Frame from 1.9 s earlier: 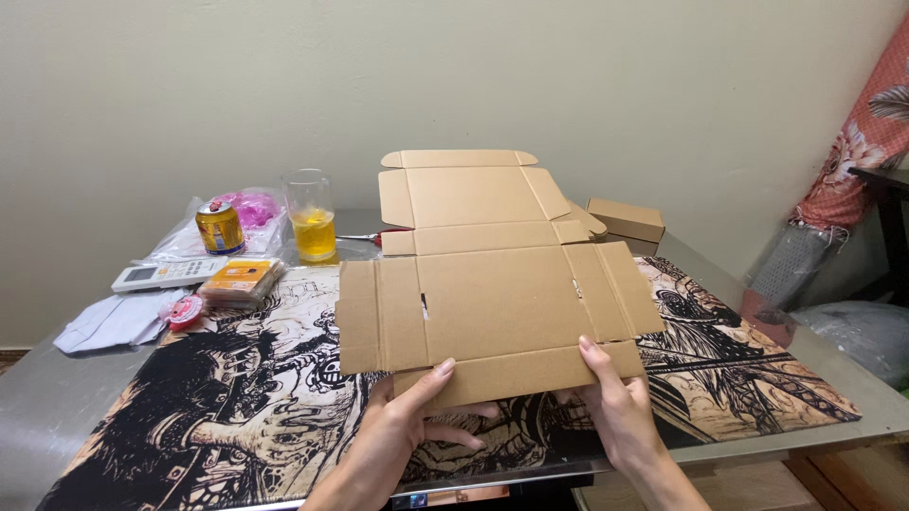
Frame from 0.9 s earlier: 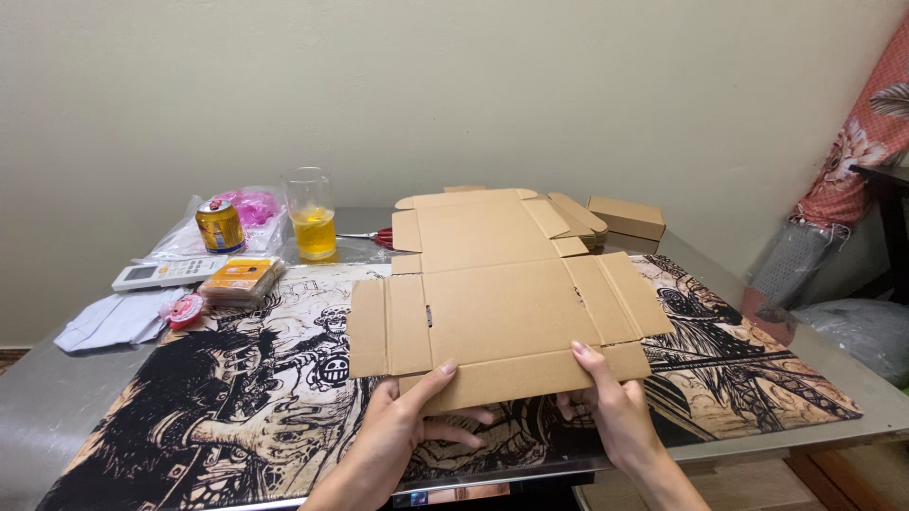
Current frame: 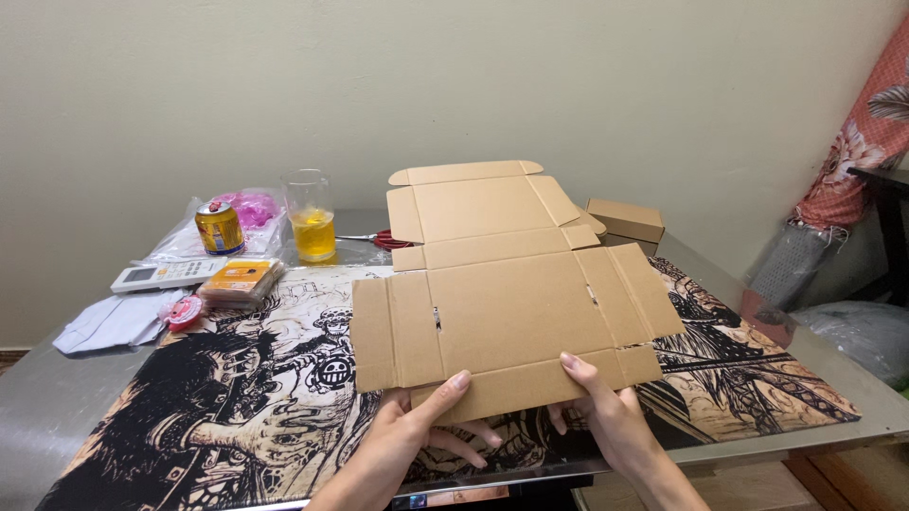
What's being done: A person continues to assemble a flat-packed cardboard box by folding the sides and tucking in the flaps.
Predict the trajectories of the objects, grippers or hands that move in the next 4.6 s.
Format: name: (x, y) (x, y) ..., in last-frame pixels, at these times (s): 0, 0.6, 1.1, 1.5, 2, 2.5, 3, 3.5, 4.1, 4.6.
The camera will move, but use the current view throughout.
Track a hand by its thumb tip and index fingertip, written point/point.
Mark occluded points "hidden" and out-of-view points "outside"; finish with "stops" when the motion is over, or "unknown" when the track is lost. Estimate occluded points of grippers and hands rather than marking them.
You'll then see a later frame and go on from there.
flat brown cardboard box blank: (501, 267) (506, 269) (510, 275) (511, 273) (541, 266) (529, 273) (523, 275) (515, 280) (500, 279) (492, 271)
left hand: (470, 378)/(476, 368) (479, 387)/(491, 385) (475, 384)/(480, 379) (481, 391)/(490, 395) (487, 398)/(501, 399) (491, 413)/(487, 413) (480, 393)/(472, 389) (479, 387)/(459, 368) (471, 388)/(463, 382) (472, 387)/(466, 380)
right hand: (564, 357)/(566, 382) (559, 365)/(561, 393) (565, 363)/(566, 390) (559, 367)/(563, 387) (576, 353)/(574, 382) (572, 357)/(574, 391) (564, 362)/(570, 396) (560, 366)/(566, 391) (547, 377)/(557, 408) (559, 360)/(563, 375)

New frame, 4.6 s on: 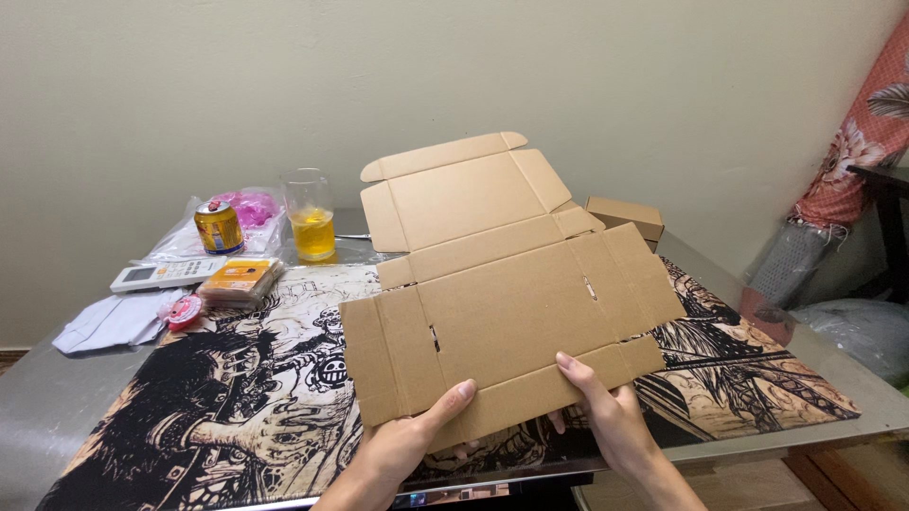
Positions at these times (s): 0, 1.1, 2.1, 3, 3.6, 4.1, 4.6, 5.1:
flat brown cardboard box blank: (491, 270) (476, 287) (471, 286) (472, 291) (474, 292) (476, 298) (486, 280) (494, 285)
left hand: (472, 386)/(466, 380) (475, 387)/(477, 409) (475, 383)/(488, 416) (474, 384)/(482, 427) (476, 386)/(481, 432) (479, 389)/(464, 381) (481, 392)/(481, 407) (472, 383)/(474, 390)
right hand: (559, 359)/(563, 374) (563, 355)/(567, 368) (585, 337)/(580, 356) (570, 346)/(573, 349) (561, 354)/(565, 365) (556, 365)/(561, 382) (555, 364)/(564, 382) (563, 359)/(568, 368)

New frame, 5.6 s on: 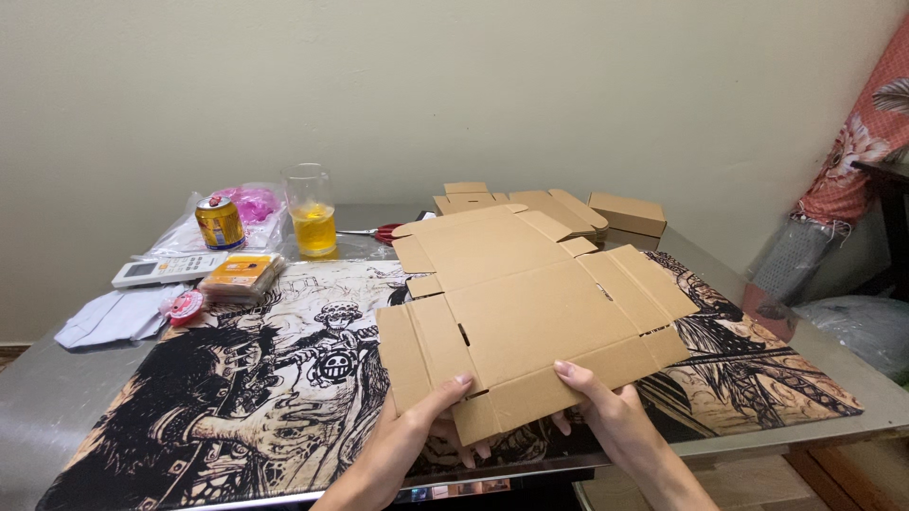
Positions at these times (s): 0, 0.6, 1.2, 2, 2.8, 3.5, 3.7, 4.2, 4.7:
flat brown cardboard box blank: (511, 284) (514, 272) (507, 288) (479, 322) (454, 305) (448, 308) (446, 301) (437, 304) (430, 297)
left hand: (473, 378)/(479, 377) (484, 384)/(486, 377) (482, 393)/(482, 372) (423, 360)/(439, 349) (450, 362)/(459, 359) (449, 359)/(458, 358) (456, 361)/(465, 360) (445, 358)/(453, 353) (443, 353)/(453, 346)
right hand: (559, 366)/(565, 380) (552, 366)/(559, 382) (544, 376)/(549, 393) (581, 396)/(567, 365) (554, 382)/(537, 373) (553, 385)/(534, 372) (558, 380)/(545, 374) (547, 398)/(529, 386) (540, 385)/(540, 402)

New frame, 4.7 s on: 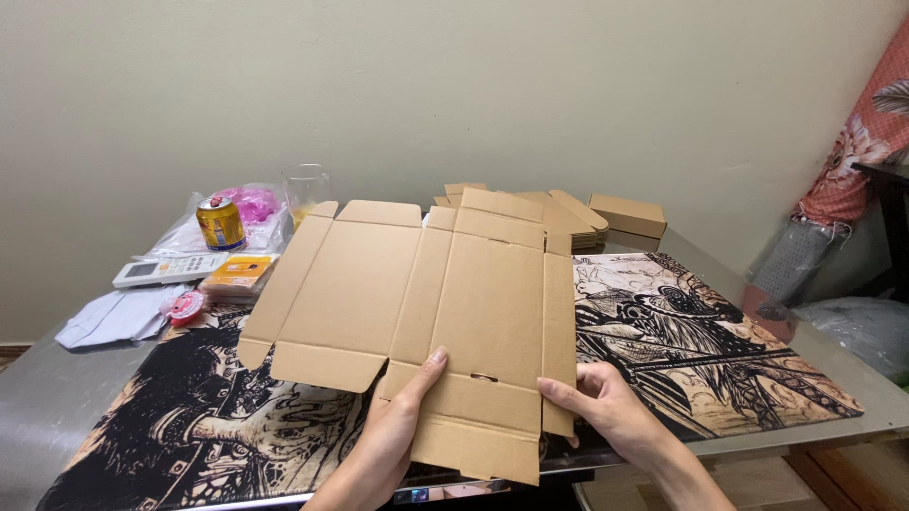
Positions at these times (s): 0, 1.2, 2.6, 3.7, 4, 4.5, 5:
flat brown cardboard box blank: (430, 298) (429, 307) (424, 291) (418, 317) (416, 340) (415, 345) (412, 351)
left hand: (444, 354)/(454, 347) (467, 373)/(465, 353) (462, 369)/(459, 350) (495, 413)/(475, 381) (493, 416)/(480, 392) (493, 407)/(474, 380) (494, 397)/(490, 385)
right hand: (541, 386)/(541, 403) (533, 385)/(529, 380) (531, 381)/(527, 386) (533, 387)/(523, 368) (525, 406)/(520, 379) (524, 395)/(518, 355) (547, 366)/(536, 373)

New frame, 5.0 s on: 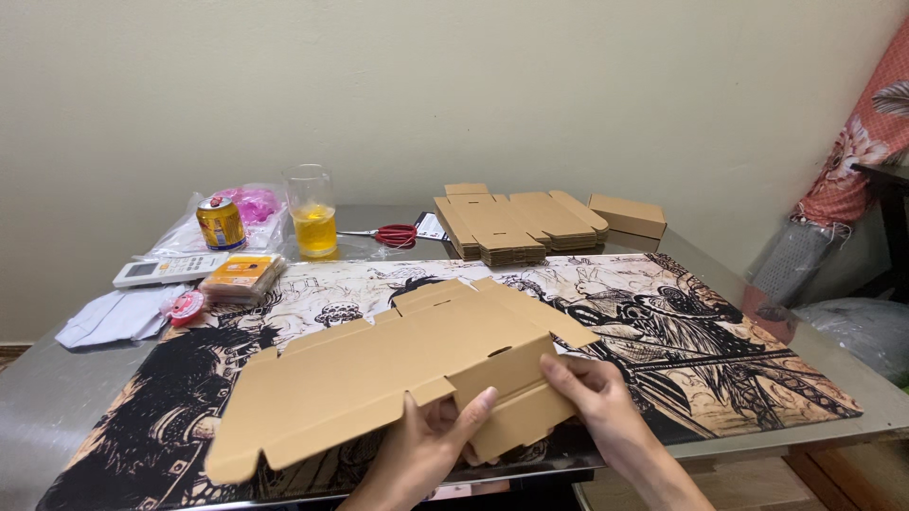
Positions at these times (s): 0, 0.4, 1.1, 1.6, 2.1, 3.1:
flat brown cardboard box blank: (412, 351) (415, 349) (419, 350) (416, 338) (412, 311) (419, 312)
left hand: (493, 396)/(489, 384) (498, 406)/(490, 436) (451, 368)/(501, 397) (405, 357)/(444, 364) (446, 390)/(449, 385) (472, 385)/(464, 438)
right hand: (546, 365)/(535, 373) (546, 362)/(535, 376) (550, 367)/(540, 375) (536, 391)/(537, 382) (559, 354)/(555, 343) (540, 375)/(536, 358)

